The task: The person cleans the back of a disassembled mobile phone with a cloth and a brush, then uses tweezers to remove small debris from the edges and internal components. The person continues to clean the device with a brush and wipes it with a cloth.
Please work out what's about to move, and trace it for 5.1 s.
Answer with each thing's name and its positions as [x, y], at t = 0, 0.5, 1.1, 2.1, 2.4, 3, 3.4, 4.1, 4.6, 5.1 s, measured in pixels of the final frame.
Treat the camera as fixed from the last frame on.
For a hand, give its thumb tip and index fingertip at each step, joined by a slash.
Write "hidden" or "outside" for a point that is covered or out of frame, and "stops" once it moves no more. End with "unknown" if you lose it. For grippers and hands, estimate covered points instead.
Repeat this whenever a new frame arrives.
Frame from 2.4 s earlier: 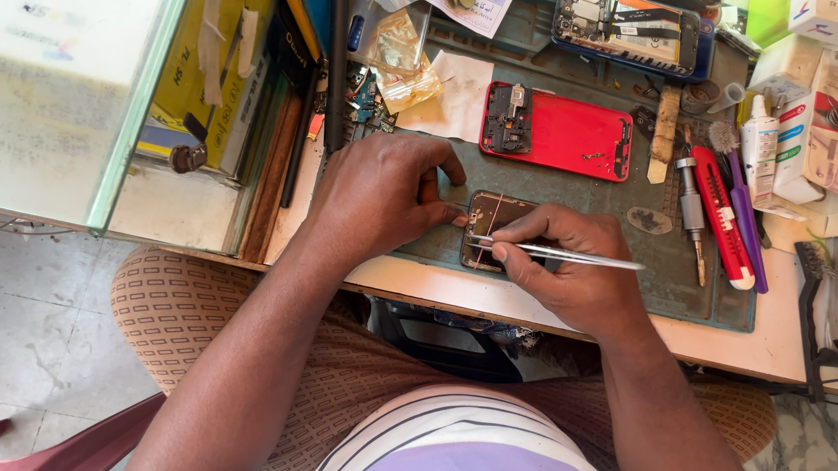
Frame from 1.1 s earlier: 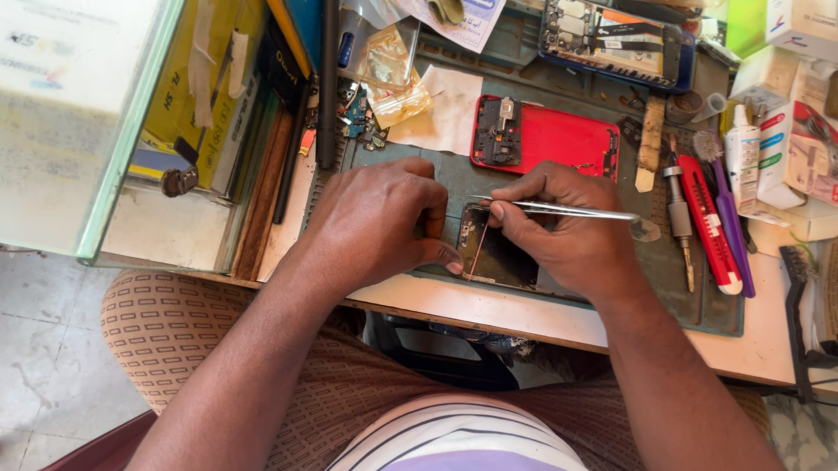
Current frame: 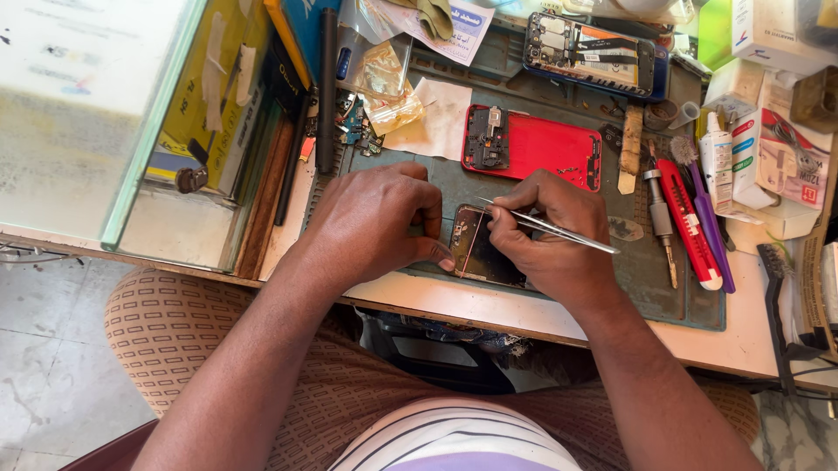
disassembled phone frame with rubber band: [505, 251] [505, 251] [505, 251] [505, 251] [505, 251] [505, 251] [505, 251] [522, 251] [533, 253] [528, 255]
metal tweezers: [549, 226] [567, 224] [543, 217] [555, 229] [586, 220] [576, 224] [559, 226] [664, 238] [692, 254] [699, 313]
left hand: [438, 262]/[420, 236] [442, 265]/[431, 218] [437, 264]/[433, 218] [468, 218]/[452, 215] [479, 269]/[457, 205] [456, 309]/[461, 202] [449, 298]/[455, 203] [456, 287]/[470, 199] [465, 289]/[472, 202] [466, 288]/[471, 202]
right hand: [495, 210]/[506, 208] [509, 211]/[516, 208] [488, 213]/[496, 206] [516, 227]/[526, 213] [533, 211]/[543, 201] [520, 217]/[531, 206] [504, 218]/[515, 213] [595, 229]/[611, 229] [625, 241]/[646, 245] [626, 295]/[644, 294]

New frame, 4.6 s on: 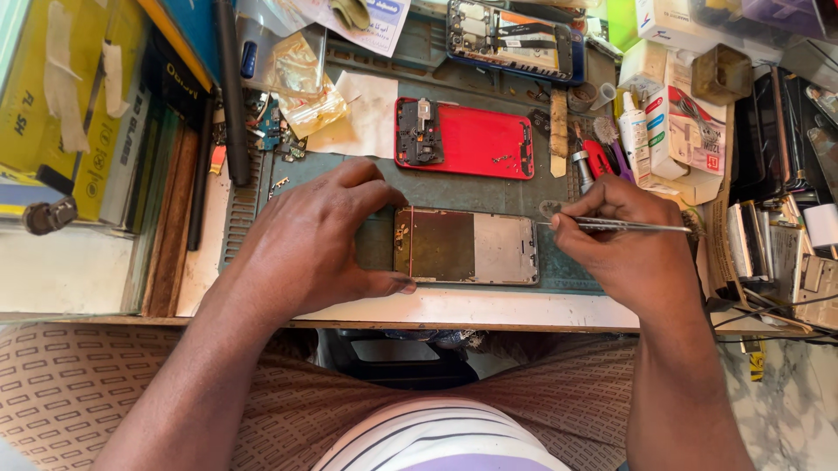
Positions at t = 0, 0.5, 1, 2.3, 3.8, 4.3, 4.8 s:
metal tweezers: [615, 225] [627, 281] [623, 312] [497, 316] [624, 323] [610, 307] [622, 302]
left hand: [403, 290]/[400, 198] [405, 289]/[399, 198] [404, 288]/[408, 199] [381, 271]/[403, 210] [372, 278]/[396, 207] [379, 278]/[398, 210] [383, 280]/[401, 211]
right hand: [556, 220]/[575, 222] [562, 272]/[577, 270] [562, 301]/[573, 291] [447, 311]/[455, 300] [559, 307]/[574, 302] [559, 306]/[565, 292] [563, 310]/[570, 298]

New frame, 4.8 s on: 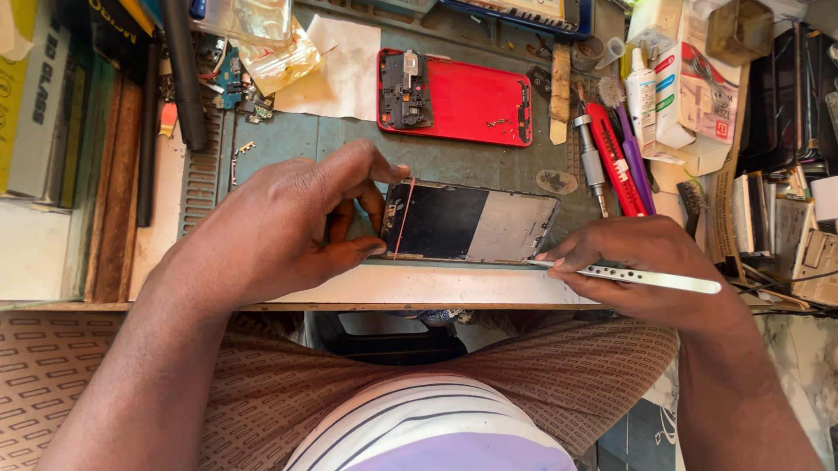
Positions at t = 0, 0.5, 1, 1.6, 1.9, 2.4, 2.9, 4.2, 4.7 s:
metal tweezers: [625, 275] [593, 285] [590, 285] [636, 282] [542, 375] [606, 272] [607, 257] [550, 226] [502, 213]
left hand: [370, 250]/[390, 173] [366, 250]/[385, 175] [371, 246]/[388, 171] [366, 247]/[390, 167] [370, 247]/[392, 165] [385, 245]/[402, 168] [400, 275]/[404, 143] [393, 282]/[389, 154] [387, 278]/[381, 163]
right hand: [560, 282]/[570, 270] [529, 277]/[549, 273] [529, 277]/[551, 274] [587, 285]/[574, 251] [504, 365]/[485, 344] [575, 252]/[576, 221] [582, 234]/[580, 205] [499, 205]/[507, 186] [449, 199]/[457, 181]

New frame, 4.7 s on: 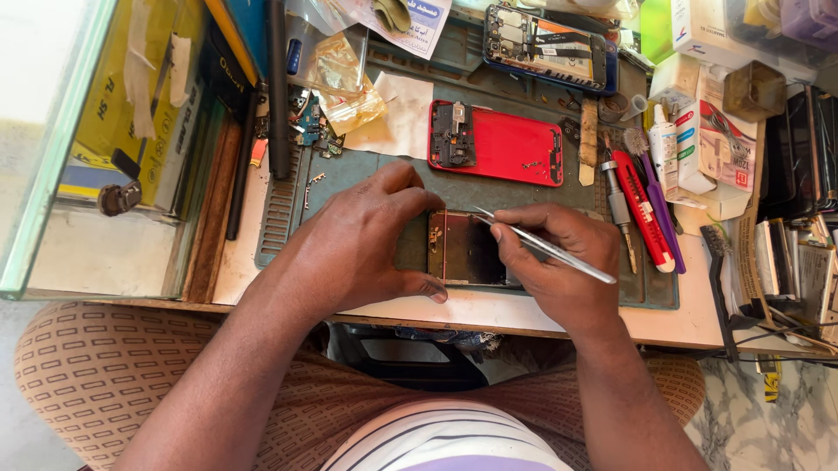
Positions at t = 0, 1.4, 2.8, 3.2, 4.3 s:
metal tweezers: [545, 246] [615, 238] [570, 202] [592, 203] [649, 325]
left hand: [440, 298]/[439, 197] [443, 290]/[443, 197] [441, 290]/[445, 199] [442, 292]/[443, 199] [448, 280]/[463, 194]
right hand: [497, 231]/[504, 216] [554, 222]/[561, 214] [521, 206]/[523, 201] [537, 207]/[541, 204] [596, 316]/[599, 300]

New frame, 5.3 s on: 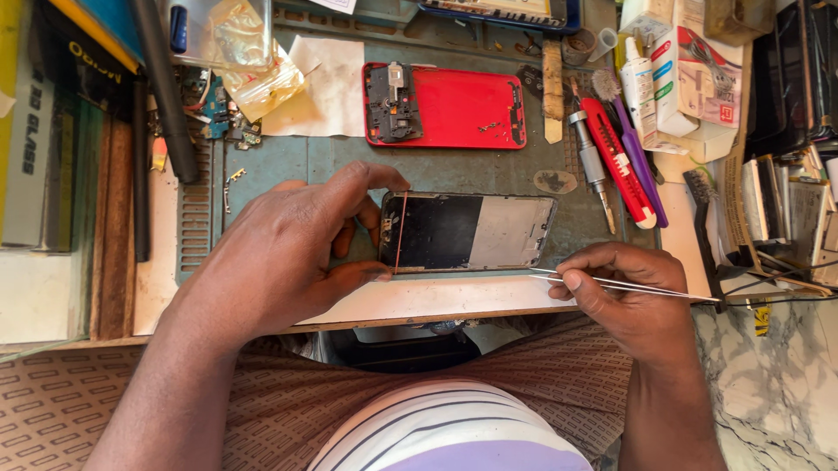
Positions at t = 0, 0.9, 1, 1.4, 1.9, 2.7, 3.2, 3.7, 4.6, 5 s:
metal tweezers: [626, 285] [496, 300] [470, 304] [502, 304] [516, 301] [594, 209] [595, 197] stops
purple toothbrush: [636, 150] [636, 150] [636, 150] [636, 150] [636, 150] [636, 150] [621, 135] [491, 254] [568, 256] [607, 224]
left hand: [380, 277]/[395, 182] [363, 260]/[384, 183] [361, 257]/[384, 182] [362, 258]/[381, 185] [365, 263]/[381, 185] [369, 262]/[400, 175] [365, 260]/[395, 172] [360, 254]/[403, 160] [366, 256]/[405, 166] [367, 256]/[408, 165]
right hand: [568, 278]/[566, 268] [462, 282]/[454, 271] [444, 286]/[436, 273] [478, 277]/[472, 266] [478, 278]/[472, 268] [551, 210]/[583, 236] [631, 166]/[644, 137] [530, 270]/[516, 244] [603, 273]/[570, 247] [632, 255]/[622, 233]

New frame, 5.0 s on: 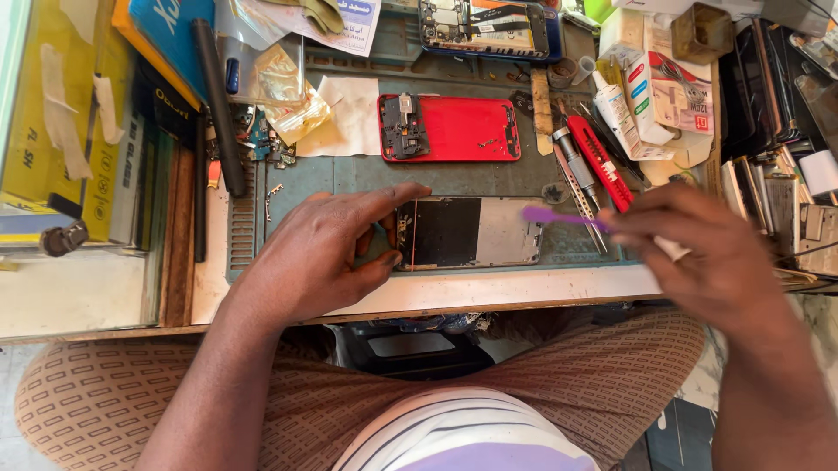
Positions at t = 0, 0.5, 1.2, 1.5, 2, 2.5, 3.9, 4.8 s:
purple toothbrush: [606, 225] [610, 278] [623, 236] [640, 248] [509, 211] [666, 207] [471, 229] [489, 276]
left hand: [389, 262]/[421, 181] [387, 260]/[418, 177] [387, 263]/[413, 180] [385, 262]/[412, 182] [384, 262]/[411, 180] [384, 261]/[411, 181] [383, 273]/[412, 173] [373, 240]/[405, 177]
right hand: [634, 252]/[621, 232] [614, 295]/[595, 272] [630, 257]/[624, 232] [643, 268]/[632, 240] [528, 226]/[519, 208] [654, 225]/[649, 193] [490, 252]/[476, 227] [502, 296]/[486, 263]

